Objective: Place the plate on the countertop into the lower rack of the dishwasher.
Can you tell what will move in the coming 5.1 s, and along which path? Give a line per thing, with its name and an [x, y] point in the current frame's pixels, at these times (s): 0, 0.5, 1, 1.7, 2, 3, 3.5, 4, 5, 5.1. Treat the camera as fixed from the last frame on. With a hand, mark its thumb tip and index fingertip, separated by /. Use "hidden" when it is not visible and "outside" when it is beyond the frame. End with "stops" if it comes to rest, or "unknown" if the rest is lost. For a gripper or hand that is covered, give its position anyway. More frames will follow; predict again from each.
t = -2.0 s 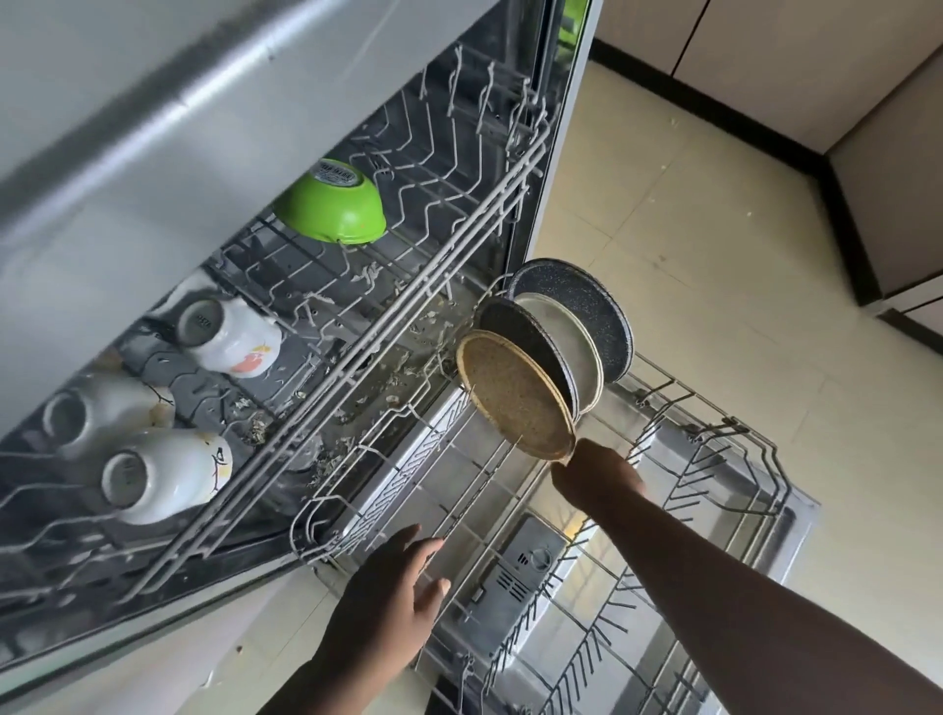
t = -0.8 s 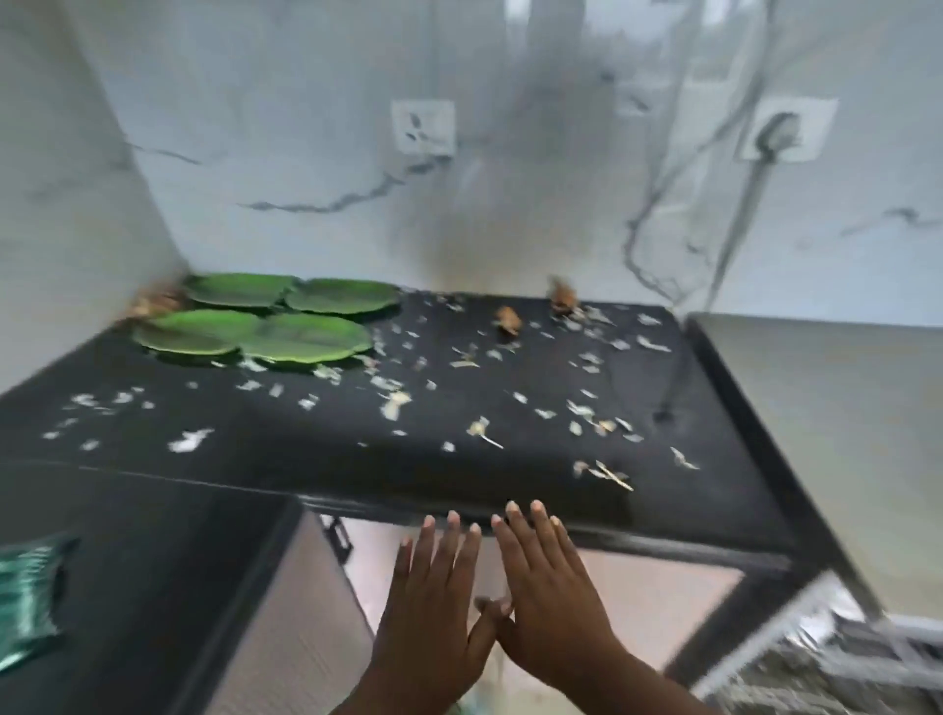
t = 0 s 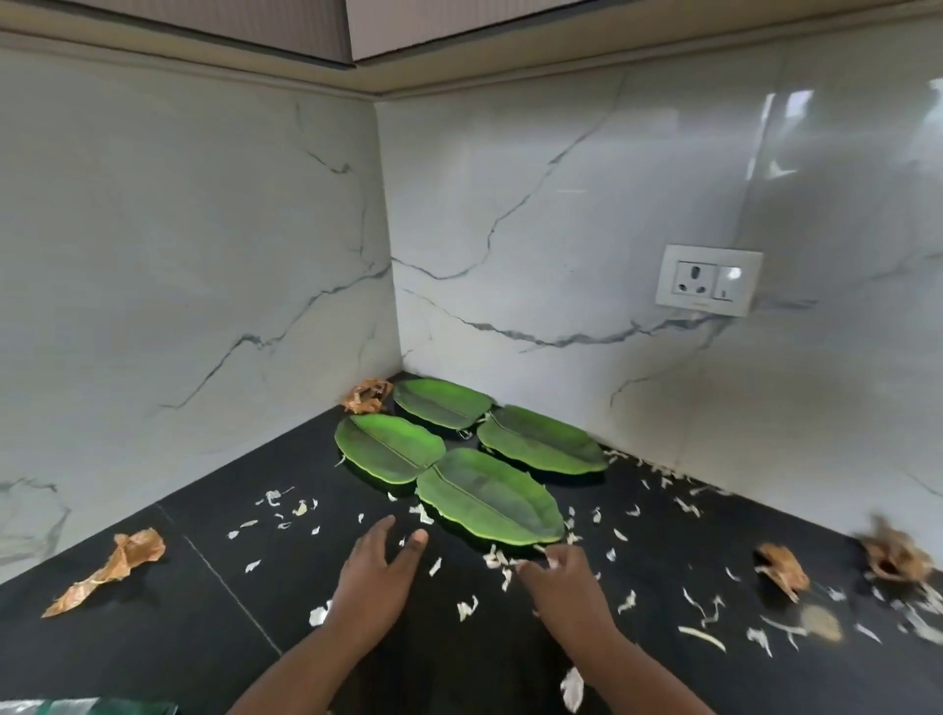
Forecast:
green leaf-shaped plate: [387, 445] [390, 444] [397, 444] [481, 520] outside hidden hidden hidden hidden hidden
green leaf-shaped plate: [489, 497] [492, 495] [514, 481] [764, 597] outside hidden hidden hidden hidden hidden
left hand: [419, 530]/[392, 512] [383, 459]/[374, 472] [382, 469]/[383, 470] [413, 516]/[440, 517] outside unknown
right hand: [518, 561]/[541, 553] [498, 514]/[503, 524] [526, 496]/[526, 497] [874, 612]/[840, 593] outside unknown

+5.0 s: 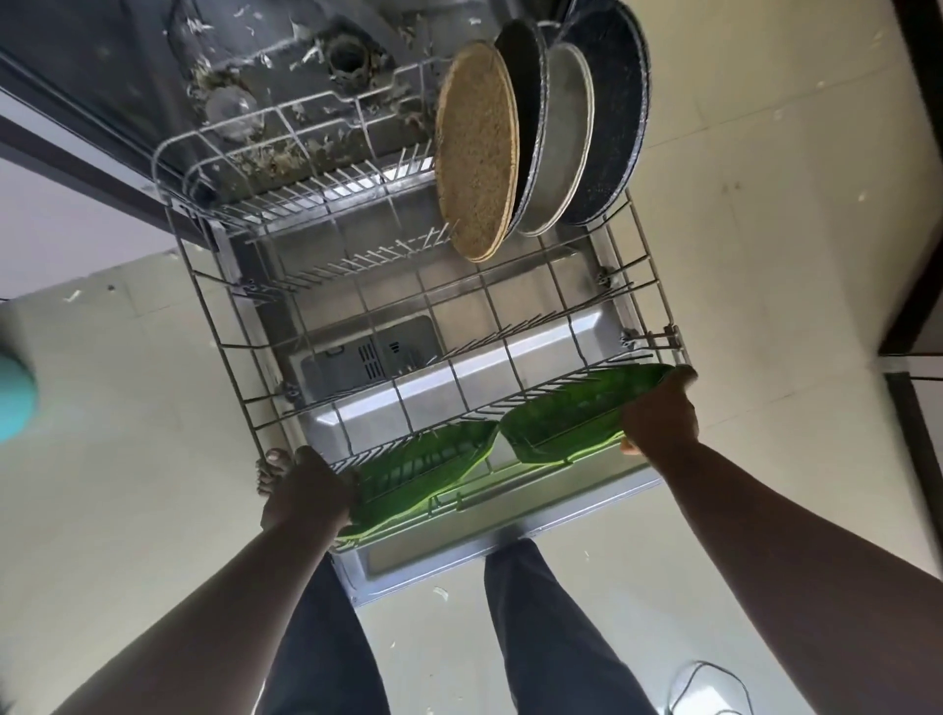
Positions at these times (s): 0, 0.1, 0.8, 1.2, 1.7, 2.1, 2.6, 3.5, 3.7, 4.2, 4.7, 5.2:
green leaf-shaped plate: [417, 473] [419, 475] [395, 466] [393, 470] [407, 474] stops
green leaf-shaped plate: [582, 413] [582, 413] [575, 415] [573, 418] [583, 435] stops
left hand: [345, 470]/[299, 462] [357, 462]/[315, 454] [444, 480]/[454, 466] [453, 497]/[439, 477] [223, 552]/[232, 506] outside unknown
right hand: [643, 411]/[673, 380] [649, 413]/[675, 385] [631, 417]/[631, 408] [624, 407]/[633, 397] [406, 502]/[433, 419] outside unknown

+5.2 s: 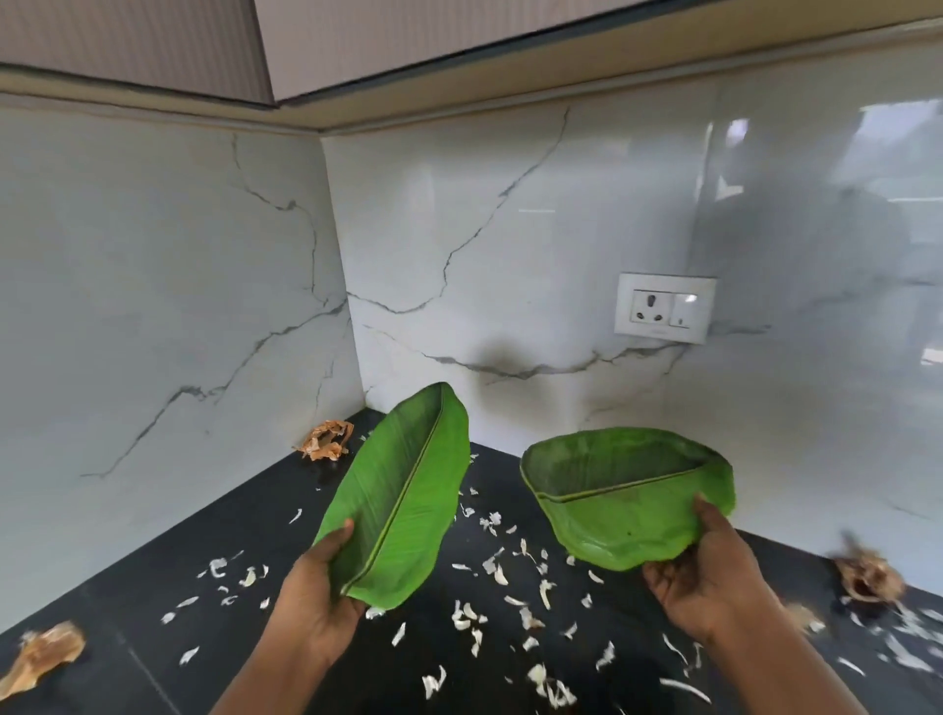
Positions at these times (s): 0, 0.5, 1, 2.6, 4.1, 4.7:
green leaf-shaped plate: [398, 497] outside hidden hidden hidden hidden
green leaf-shaped plate: [626, 494] outside hidden hidden hidden hidden
left hand: [361, 526]/[372, 517] outside unknown
right hand: [684, 486]/[656, 494] outside unknown

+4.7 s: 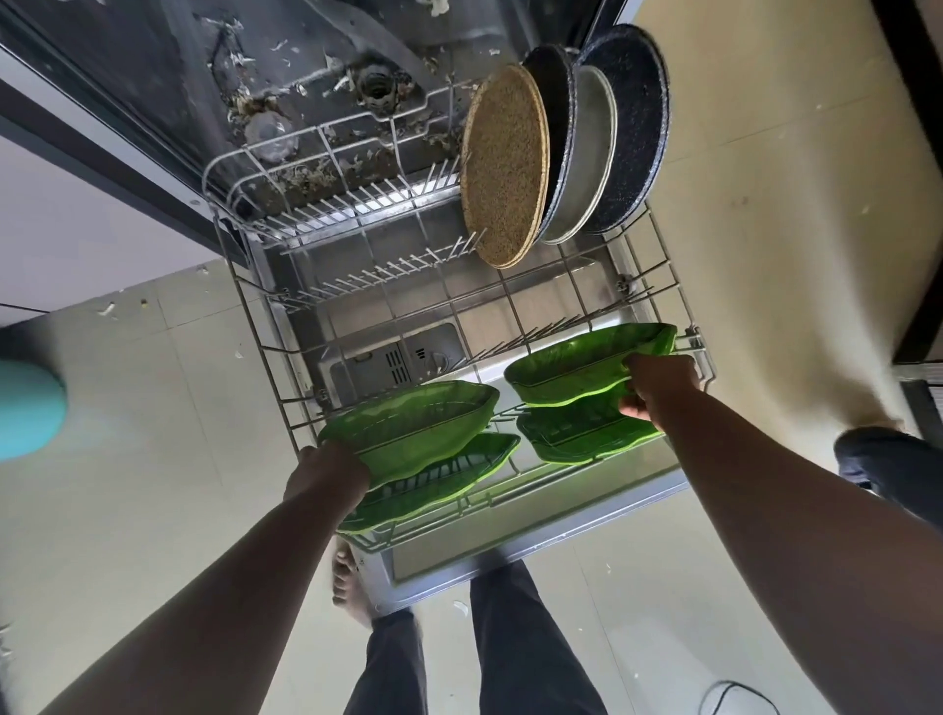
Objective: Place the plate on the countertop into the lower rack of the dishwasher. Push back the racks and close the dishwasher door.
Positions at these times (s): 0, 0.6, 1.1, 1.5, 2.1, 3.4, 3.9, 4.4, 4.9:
lower dishwasher wire rack: [454, 321] [454, 321] [454, 321] [458, 288] [378, 72] hidden hidden [406, 146] hidden
steel dishwasher door: [474, 377] [474, 377] [474, 377] [474, 377] [474, 377] [480, 364] [481, 372] [527, 448] hidden
left hand: [344, 477]/[336, 458] [364, 464]/[375, 457] [319, 524]/[355, 537] [315, 478]/[376, 458] [214, 176]/[266, 208] [403, 581]/[448, 563] [399, 591]/[452, 562] outside unknown
right hand: [623, 365]/[638, 367] [605, 386]/[604, 394] [646, 431]/[629, 459] [642, 350]/[585, 375] [531, 29]/[488, 105] [628, 469]/[607, 485] [671, 479]/[626, 489] [884, 516]/[783, 534] outside

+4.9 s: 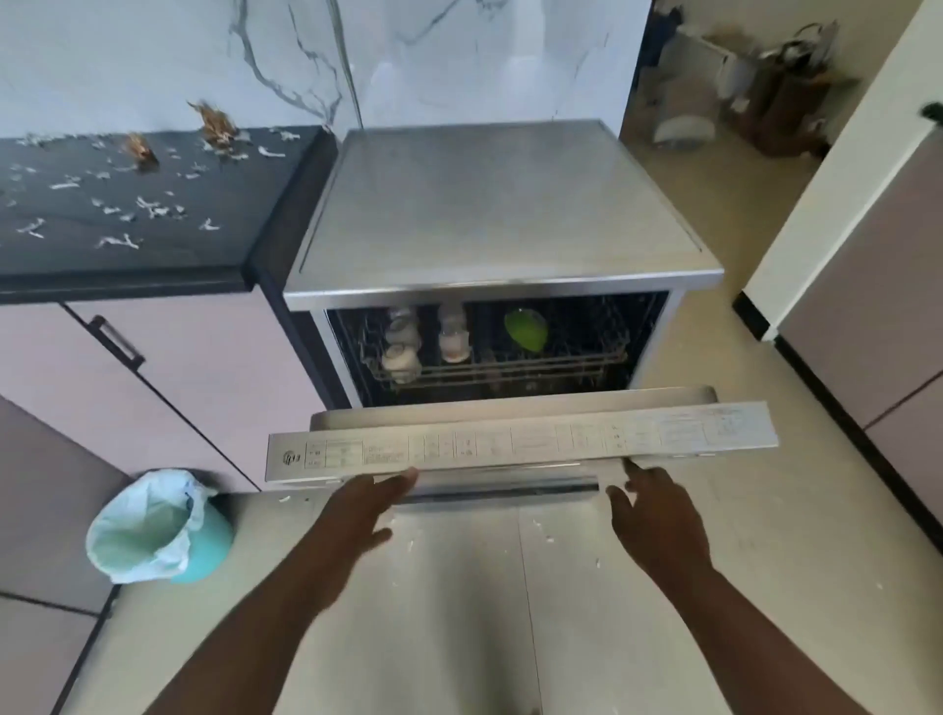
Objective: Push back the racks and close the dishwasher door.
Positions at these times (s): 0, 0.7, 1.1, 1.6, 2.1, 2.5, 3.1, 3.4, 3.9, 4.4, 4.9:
steel dishwasher door: [519, 442] [501, 388] [496, 388] [471, 395] stops
left hand: [422, 472]/[412, 463] [418, 318]/[409, 240] [418, 309]/[412, 246] [420, 251]/[411, 224] [389, 220]/[386, 206] [357, 155]/[342, 119] [316, 35]/[286, 14] [329, 76]/[304, 70] [348, 151]/[336, 141] [355, 284]/[353, 283] [332, 315]/[347, 249]
right hand: [616, 487]/[625, 464] [556, 320]/[555, 250] [559, 323]/[555, 261] [470, 256]/[515, 225] [378, 211]/[430, 212] [362, 174]/[398, 183] outside outside [339, 137]/[355, 113] [380, 250]/[400, 262] [432, 273]/[449, 274]

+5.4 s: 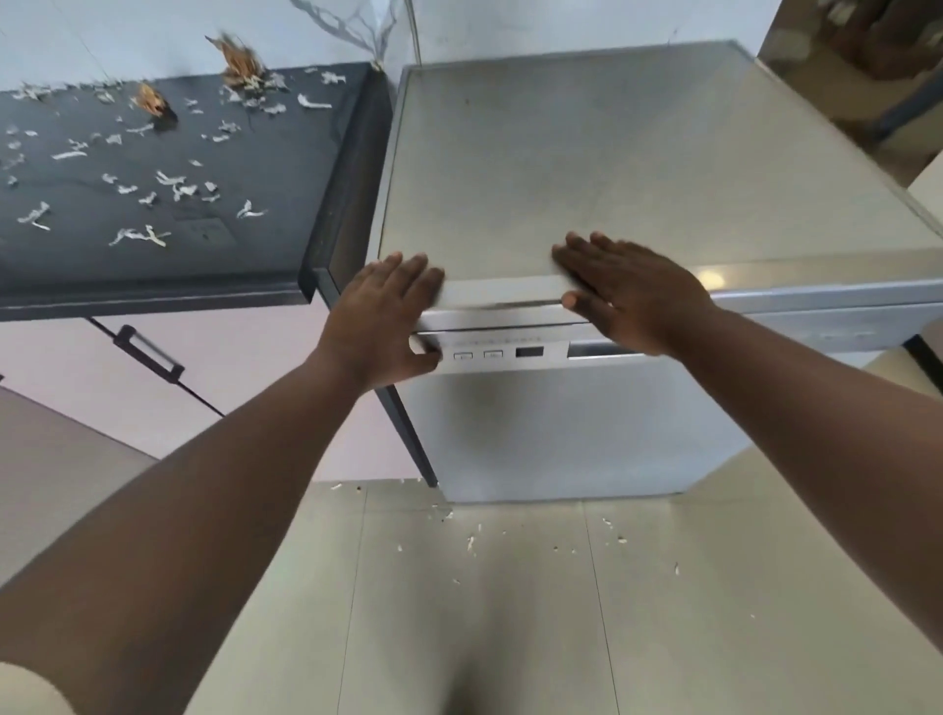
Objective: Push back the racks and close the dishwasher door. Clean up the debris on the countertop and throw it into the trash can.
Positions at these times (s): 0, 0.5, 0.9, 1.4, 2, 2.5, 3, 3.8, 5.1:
crumpled brown onion peel: [237, 62] [237, 62] [237, 62] [237, 62] [237, 62] [237, 62] [237, 62] [237, 62] [99, 51]
left hand: [430, 358]/[429, 277] [471, 334]/[441, 251] [471, 275]/[439, 228] [474, 275]/[448, 221] [492, 236]/[471, 191] [327, 195]/[323, 158] outside/[29, 131] [78, 78]/[69, 41] outside
right hand: [569, 292]/[558, 243] [556, 281]/[563, 234] [563, 266]/[569, 226] [566, 253]/[573, 217] [557, 249]/[573, 215] [318, 181]/[371, 162] [50, 171]/[135, 141] [149, 70]/[184, 40] [101, 47]/[99, 46]

